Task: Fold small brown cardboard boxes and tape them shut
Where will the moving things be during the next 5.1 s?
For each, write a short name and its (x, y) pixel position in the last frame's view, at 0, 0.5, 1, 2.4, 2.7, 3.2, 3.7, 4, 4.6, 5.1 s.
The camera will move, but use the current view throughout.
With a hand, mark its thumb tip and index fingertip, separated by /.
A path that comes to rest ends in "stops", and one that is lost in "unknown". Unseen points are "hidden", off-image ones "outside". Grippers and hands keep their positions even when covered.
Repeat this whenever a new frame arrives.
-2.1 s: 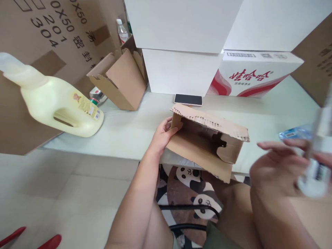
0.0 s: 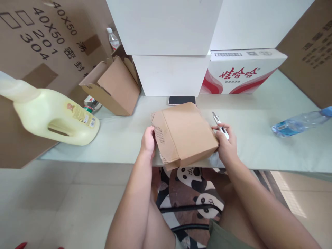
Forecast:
white utility knife: (220, 126) (217, 127) (217, 128) (214, 129) stops
left hand: (155, 127)/(160, 127) (155, 127)/(159, 129) (155, 127)/(159, 128) (156, 127)/(160, 130) (156, 127)/(160, 130) (156, 127)/(160, 130) (155, 127)/(159, 130) (155, 127)/(158, 130) (155, 128)/(155, 128) (155, 130)/(153, 133)
right hand: (215, 132)/(217, 127) (213, 133)/(214, 128) (213, 133)/(213, 129) (212, 134)/(211, 132) stops

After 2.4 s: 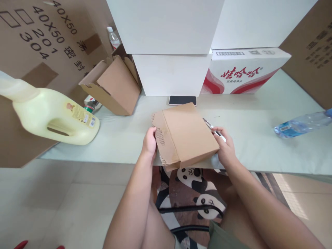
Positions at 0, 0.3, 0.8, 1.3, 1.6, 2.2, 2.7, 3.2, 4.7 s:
small brown cardboard box with torn flap: (185, 136) (186, 135) (185, 135) (185, 136) (185, 136) (185, 136) (185, 135) (186, 134) (188, 127)
left hand: (156, 127)/(160, 130) (156, 127)/(160, 130) (156, 127)/(160, 130) (155, 127)/(159, 130) (155, 127)/(158, 130) (155, 128)/(155, 129) (155, 130)/(153, 133) (156, 127)/(155, 128) (158, 125)/(166, 126)
right hand: (213, 135)/(212, 132) (213, 135)/(211, 133) (212, 136)/(211, 133) (211, 135)/(210, 133) (211, 135)/(211, 133) (212, 135)/(211, 134) (212, 135)/(211, 133) (213, 135)/(213, 132) (205, 145)/(207, 123)

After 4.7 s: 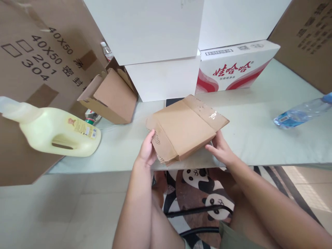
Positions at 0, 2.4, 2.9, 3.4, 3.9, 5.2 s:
small brown cardboard box with torn flap: (185, 129) (283, 59) stops
small brown cardboard box: (110, 97) (110, 97) (110, 97) (127, 114) (193, 142) (187, 128)
left hand: (155, 130)/(163, 130) (140, 129)/(146, 127) (115, 136)/(119, 134) (93, 154)/(95, 153) (151, 134)/(155, 132) (167, 130)/(178, 136)
right hand: (203, 145)/(204, 123) (330, 40)/outside (120, 108)/(116, 99) (123, 118)/(126, 118) (210, 131)/(220, 111) (215, 139)/(216, 113)

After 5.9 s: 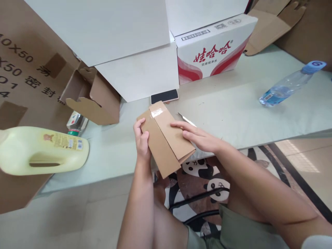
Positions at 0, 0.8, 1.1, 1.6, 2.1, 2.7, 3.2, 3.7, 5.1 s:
white utility knife: (187, 120) (193, 131) (189, 126) (183, 133) (178, 137) (179, 136) (220, 111) (202, 109) (202, 109)
small brown cardboard box: (166, 138) (191, 138) (190, 138) (190, 138) (188, 139) (183, 140) (175, 138) (166, 136) (166, 149)
left hand: (146, 131)/(144, 121) (162, 137)/(156, 126) (164, 135)/(158, 126) (163, 136)/(157, 126) (163, 136)/(158, 126) (160, 136)/(156, 127) unknown
right hand: (180, 131)/(169, 125) (186, 124)/(195, 119) (183, 124)/(182, 123) (182, 132)/(176, 128) (179, 136)/(172, 131) (179, 134)/(174, 133) (208, 116)/(207, 110) (191, 154)/(178, 136) (199, 122)/(199, 129)

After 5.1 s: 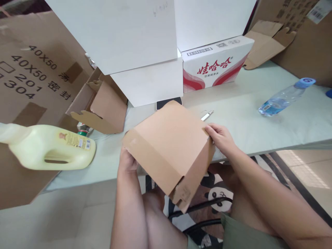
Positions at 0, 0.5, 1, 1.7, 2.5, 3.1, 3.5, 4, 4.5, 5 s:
small brown cardboard box: (170, 152) (190, 172) (173, 158) (191, 100) (257, 55) stops
small brown cardboard box: (100, 105) (100, 105) (100, 105) (100, 105) (100, 105) (100, 105) (103, 113) (155, 140) (182, 130) (179, 136)
right hand: (203, 127)/(203, 133) (199, 133)/(198, 134) (194, 134)/(191, 132) (238, 114)/(236, 123) (269, 55)/(274, 57) (103, 135)/(93, 132) (95, 127)/(99, 129) (169, 161)/(164, 149) (208, 125)/(201, 129) (197, 134)/(206, 111)

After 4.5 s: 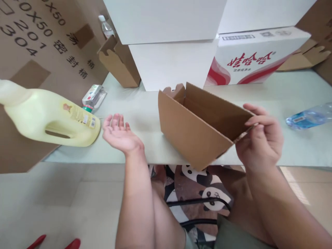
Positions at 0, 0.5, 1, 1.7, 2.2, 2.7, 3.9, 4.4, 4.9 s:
white utility knife: (225, 116) (225, 116) (225, 116) (225, 116) (221, 119) hidden (222, 148) (220, 120) (238, 117)
small brown cardboard box: (202, 126) (197, 131) (186, 125) (189, 125) (182, 147) (195, 144) (193, 145) (191, 142) (189, 139)
left hand: (103, 125)/(111, 115) (169, 123)/(171, 127) (158, 112)/(158, 111) (189, 144)/(186, 146) (164, 122)/(159, 117) (166, 122)/(165, 118) (167, 123)/(165, 118) unknown
right hand: (251, 126)/(237, 129) (226, 134)/(249, 109) (239, 129)/(234, 111) (222, 134)/(215, 124) (213, 128)/(209, 122) unknown

